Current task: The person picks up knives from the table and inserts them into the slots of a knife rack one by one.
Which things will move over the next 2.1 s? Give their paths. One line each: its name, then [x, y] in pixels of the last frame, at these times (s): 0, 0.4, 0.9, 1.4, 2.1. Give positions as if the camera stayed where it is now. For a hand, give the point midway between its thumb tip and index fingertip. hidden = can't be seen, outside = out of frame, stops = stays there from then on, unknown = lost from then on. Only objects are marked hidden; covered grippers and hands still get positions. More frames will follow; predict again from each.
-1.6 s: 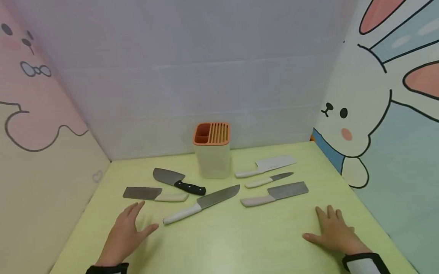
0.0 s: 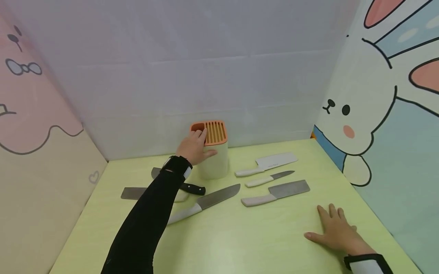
right hand: [312, 221] [312, 221] [312, 221] [313, 211] unknown

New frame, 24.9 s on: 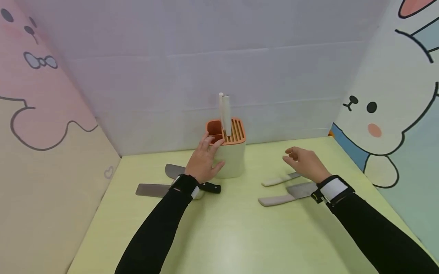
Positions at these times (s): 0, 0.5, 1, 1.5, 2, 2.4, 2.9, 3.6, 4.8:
small paring knife with white handle: [288, 177] [288, 177] [288, 174] [277, 166] [275, 164] [275, 163] [273, 164] [270, 164] [265, 173]
left hand: [223, 151] [232, 151] [234, 151] stops
right hand: [283, 155] [282, 181] [275, 183] [263, 175] [261, 175] [262, 176] [261, 176] [261, 174] [257, 181]

